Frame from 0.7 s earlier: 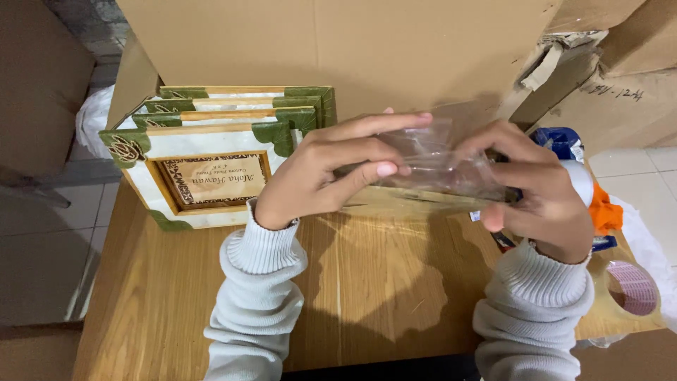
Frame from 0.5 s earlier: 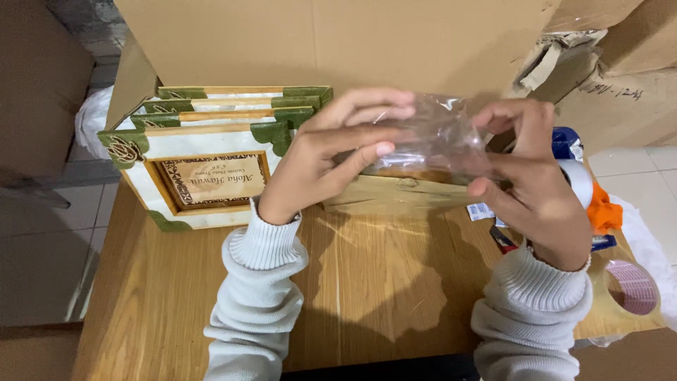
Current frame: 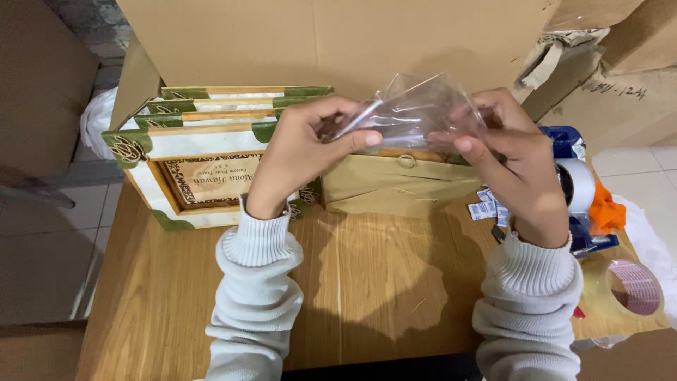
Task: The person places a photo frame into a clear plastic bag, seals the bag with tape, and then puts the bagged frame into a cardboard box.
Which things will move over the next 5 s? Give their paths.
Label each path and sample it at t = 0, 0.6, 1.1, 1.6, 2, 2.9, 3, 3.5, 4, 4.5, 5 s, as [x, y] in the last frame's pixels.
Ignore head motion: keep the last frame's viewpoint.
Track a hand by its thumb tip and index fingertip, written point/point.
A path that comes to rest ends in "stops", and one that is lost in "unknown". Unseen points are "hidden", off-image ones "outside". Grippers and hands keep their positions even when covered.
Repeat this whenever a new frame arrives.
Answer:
photo frame in clear plastic bag: [404, 166] [405, 176] [432, 217] [477, 247] [466, 224] [426, 184] [425, 180] [434, 143] [409, 224] [396, 243] [396, 251]
left hand: [378, 139]/[378, 115] [386, 145]/[393, 123] [416, 216]/[432, 199] [434, 240]/[456, 240] [437, 212]/[453, 205] [406, 169]/[401, 106] [393, 174]/[386, 110] [390, 126]/[394, 115] [361, 261]/[375, 245] [355, 325]/[358, 316] [361, 332]/[361, 312]
right hand: [459, 139]/[440, 127] [466, 178]/[450, 141] [492, 240]/[466, 202] outside/[486, 220] [531, 221]/[542, 123] [490, 130]/[501, 135] [489, 117]/[500, 123] [523, 117]/[520, 112] [488, 270]/[495, 273] [431, 344]/[424, 327] [435, 337]/[431, 331]

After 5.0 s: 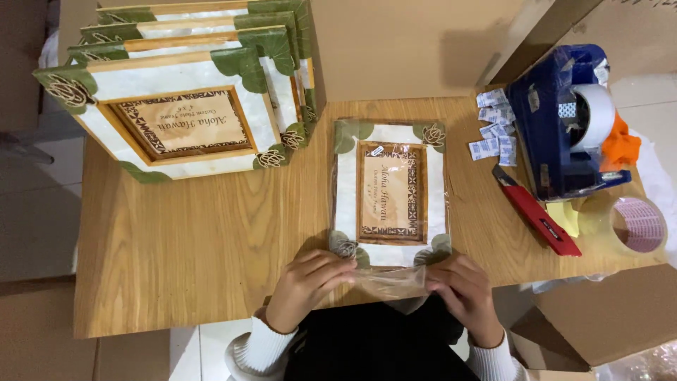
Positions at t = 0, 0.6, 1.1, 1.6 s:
left hand: [354, 282]/[354, 263] [364, 289]/[373, 269] [365, 299]/[374, 280] [374, 300]/[375, 284]
right hand: [430, 285]/[426, 278] [418, 296]/[411, 279] [414, 302]/[404, 289] [415, 308]/[401, 290]

